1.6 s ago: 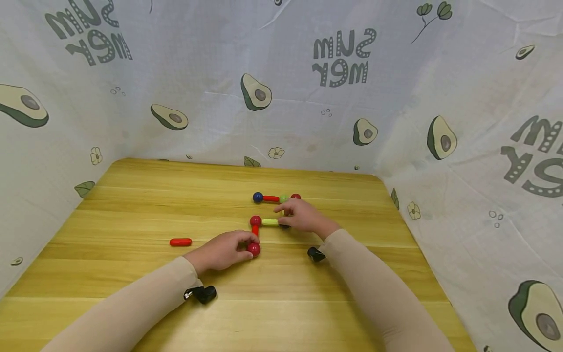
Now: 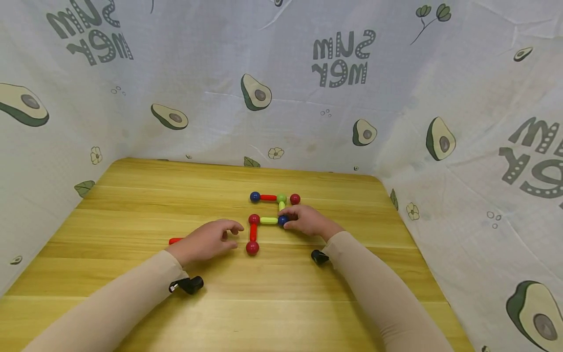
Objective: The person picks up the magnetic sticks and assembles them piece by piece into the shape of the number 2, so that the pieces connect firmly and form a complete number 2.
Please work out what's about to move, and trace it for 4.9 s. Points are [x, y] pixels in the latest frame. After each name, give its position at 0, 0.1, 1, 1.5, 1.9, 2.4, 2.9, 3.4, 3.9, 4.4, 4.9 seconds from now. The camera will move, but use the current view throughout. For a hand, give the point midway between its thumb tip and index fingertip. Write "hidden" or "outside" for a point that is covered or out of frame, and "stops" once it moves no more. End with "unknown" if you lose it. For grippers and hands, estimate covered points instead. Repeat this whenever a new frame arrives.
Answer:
red magnetic stick: [176, 240] [177, 240] [180, 242] [187, 239] [213, 232] [248, 231] [263, 240] [266, 244] [264, 247] stops
left hand: [250, 240] [238, 237] [194, 248] [198, 243] [223, 236] [258, 236] [273, 244] [276, 249] stops

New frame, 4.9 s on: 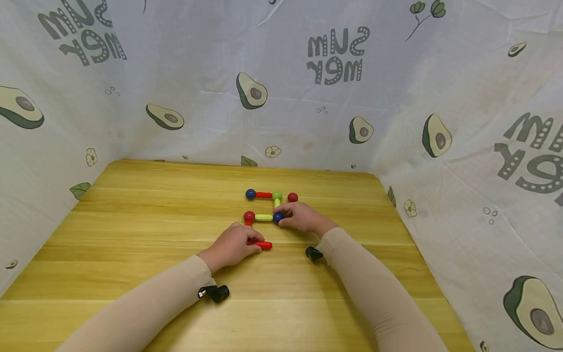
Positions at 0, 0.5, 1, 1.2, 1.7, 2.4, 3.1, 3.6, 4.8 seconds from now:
red magnetic ball: [292, 198] [292, 198] [292, 198] [293, 198] [293, 200] [301, 211] [297, 226] [290, 232] [280, 238]
right hand: [285, 220] [294, 205] [303, 196] [303, 197] [303, 199] [309, 213] [307, 228] [298, 236] [289, 243]

